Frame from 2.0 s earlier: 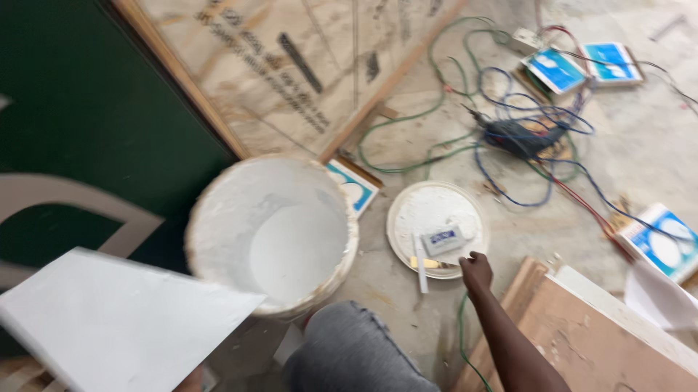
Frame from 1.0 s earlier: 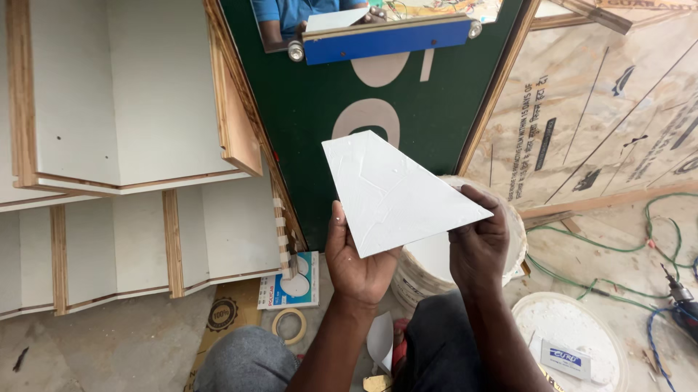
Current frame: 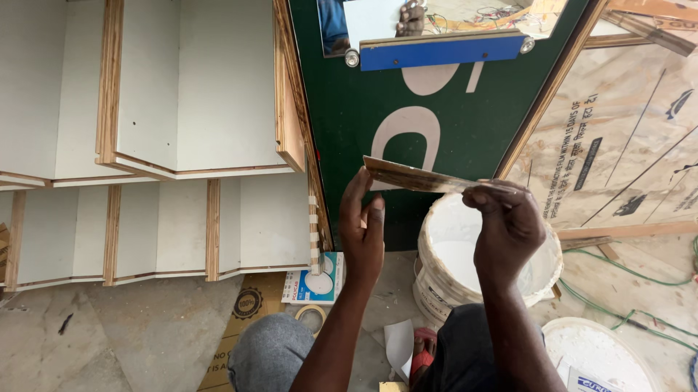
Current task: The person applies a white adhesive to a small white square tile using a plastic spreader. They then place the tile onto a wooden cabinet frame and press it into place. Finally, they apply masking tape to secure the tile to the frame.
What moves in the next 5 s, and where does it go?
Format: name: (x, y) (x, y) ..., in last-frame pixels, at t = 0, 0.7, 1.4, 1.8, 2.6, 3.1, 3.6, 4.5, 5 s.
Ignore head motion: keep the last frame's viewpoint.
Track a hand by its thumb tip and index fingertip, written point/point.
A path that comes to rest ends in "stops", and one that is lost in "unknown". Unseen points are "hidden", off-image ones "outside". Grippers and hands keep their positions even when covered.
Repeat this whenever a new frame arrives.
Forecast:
white-backed mirror tile: (420, 179) (434, 182) (337, 166) (342, 176) (301, 132) (298, 128) (296, 123) (294, 139) (292, 144)
left hand: (379, 203)/(363, 172) (384, 232)/(369, 202) (328, 225)/(312, 201) (329, 216)/(326, 203) (315, 181)/(299, 139) (305, 174)/(295, 132) stops
right hand: (481, 192)/(484, 193) (458, 191)/(479, 167) (347, 167)/(362, 138) (350, 177)/(360, 157) (311, 137)/(309, 113) (306, 133)/(302, 111) (304, 134)/(300, 109) (314, 178)/(313, 174) (320, 179)/(314, 174)

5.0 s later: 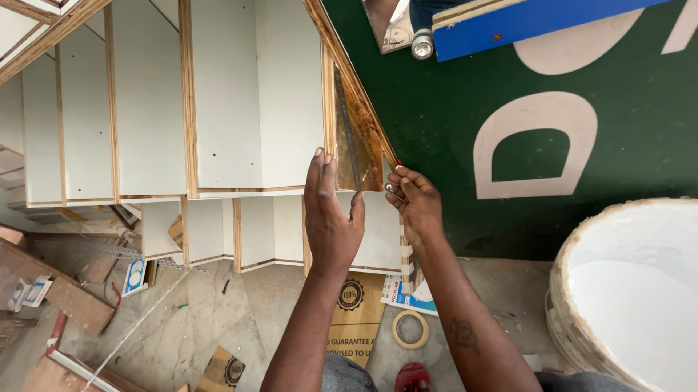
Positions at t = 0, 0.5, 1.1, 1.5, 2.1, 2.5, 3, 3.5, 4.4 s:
white-backed mirror tile: (358, 147) (356, 144) (347, 145) (341, 146) (345, 140) (340, 132) (346, 127) (351, 141) (367, 151)
left hand: (358, 192)/(331, 158) (358, 193)/(318, 157) (357, 194)/(295, 161) (351, 187)/(287, 164) (345, 186)/(287, 162) (346, 182)/(291, 162) (343, 167)/(279, 134) (346, 105)/(289, 45) (363, 103)/(323, 46)
right hand: (404, 178)/(398, 170) (407, 183)/(402, 173) (412, 182)/(407, 173) (583, 282)/(575, 263) (371, 181)/(377, 152) (354, 165)/(390, 133) (360, 159)/(390, 135) (365, 157)/(393, 138) outside

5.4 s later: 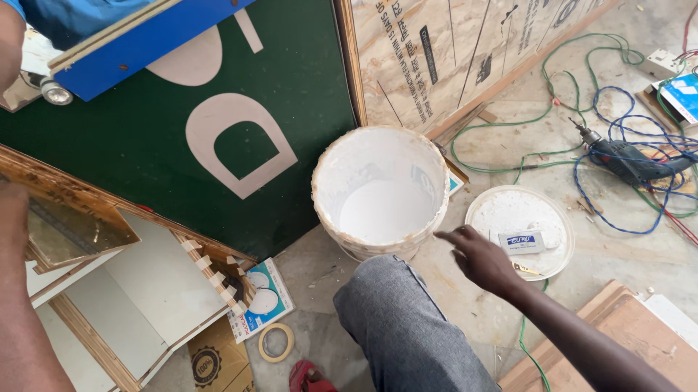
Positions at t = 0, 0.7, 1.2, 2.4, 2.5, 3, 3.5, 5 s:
white-backed mirror tile: (71, 229) (72, 225) (76, 219) (76, 220) (79, 226) (58, 207) (58, 207) (63, 195)
left hand: (49, 180)/(17, 169) (37, 183)/(28, 176) (20, 176)/(26, 172) outside outside outside (128, 301)/(145, 264) (60, 249)/outside
right hand: (456, 248)/(438, 225) (427, 254)/(417, 228) (452, 236)/(446, 224) (148, 211)/(148, 219) (152, 203)/(158, 216) (119, 212)/(123, 208) (176, 309)/(171, 291) (28, 217)/outside

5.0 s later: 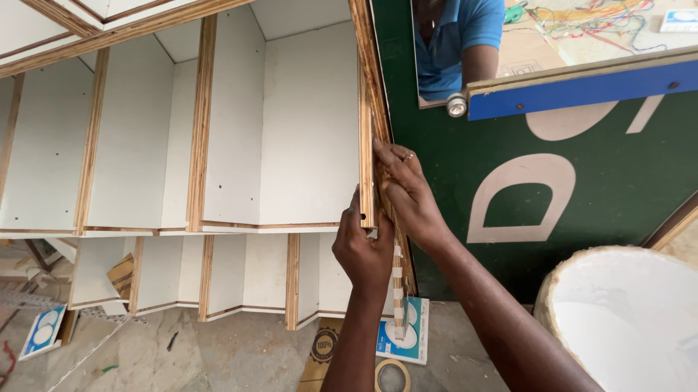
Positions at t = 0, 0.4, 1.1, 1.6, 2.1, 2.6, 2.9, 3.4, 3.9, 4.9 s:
left hand: (380, 212)/(357, 188) (381, 214)/(358, 189) (379, 206)/(357, 186) (377, 207)/(355, 188) (378, 207)/(357, 189) (378, 206)/(356, 186) (379, 206)/(357, 187) (376, 205)/(355, 187) (375, 206)/(353, 186) (365, 212)/(353, 189)
right hand: (391, 185)/(377, 141) (395, 175)/(377, 121) (396, 173)/(379, 134) (390, 207)/(388, 176) (395, 188)/(385, 153) (403, 237)/(390, 202) (401, 258)/(391, 217) (399, 262)/(389, 224) (399, 252)/(385, 223) (390, 237)/(374, 211)

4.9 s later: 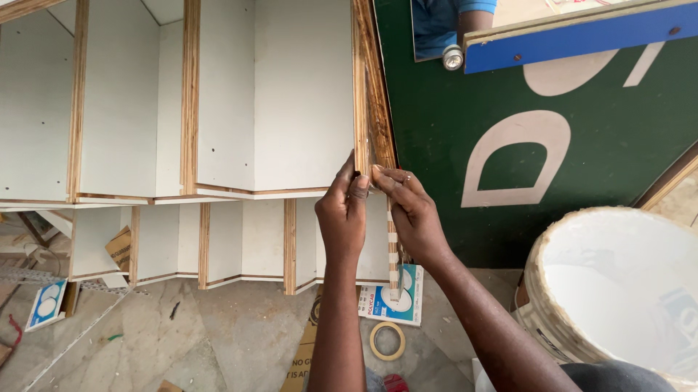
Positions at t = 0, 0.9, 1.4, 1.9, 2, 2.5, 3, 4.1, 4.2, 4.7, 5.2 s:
left hand: (366, 174)/(353, 151) (379, 176)/(357, 154) (384, 175)/(365, 154) (384, 173)/(365, 154) (383, 174)/(366, 153) (384, 172)/(370, 151) (388, 152)/(381, 107) (375, 146)/(375, 108) (374, 146)/(375, 108) (375, 149)/(373, 110) (373, 144)/(366, 106)
right hand: (392, 200)/(375, 173) (397, 185)/(391, 160) (396, 184)/(388, 168) (387, 184)/(381, 176) (386, 184)/(379, 177) (383, 186)/(379, 177) (383, 188)/(381, 172) (382, 188)/(379, 173) (382, 188)/(378, 173) (382, 184)/(379, 173) (396, 181)/(394, 153)

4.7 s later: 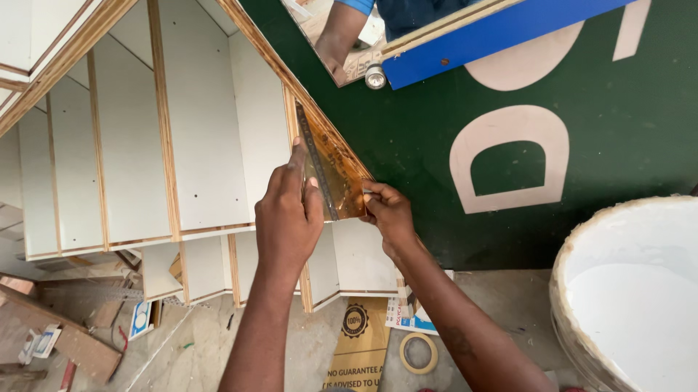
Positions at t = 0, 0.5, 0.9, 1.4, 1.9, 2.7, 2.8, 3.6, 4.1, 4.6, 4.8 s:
white-backed mirror tile: (332, 175) (326, 174) (313, 173) (309, 178) (311, 182) (300, 173) (299, 174) (318, 176) stops
left hand: (308, 185)/(297, 143) (300, 182)/(289, 141) (300, 183)/(288, 139) (293, 186)/(286, 142) (292, 191)/(284, 147) (287, 185)/(280, 144) (287, 184)/(279, 145) (289, 187)/(280, 144) stops
right hand: (365, 197)/(362, 184) (362, 201)/(351, 173) (328, 168)/(311, 132) (314, 151)/(288, 105) (317, 151)/(289, 97) (322, 235)/(308, 192) (323, 251)/(308, 211) (375, 244)/(365, 214) (370, 215)/(360, 181) (358, 202)/(345, 164) (355, 198)/(338, 156)

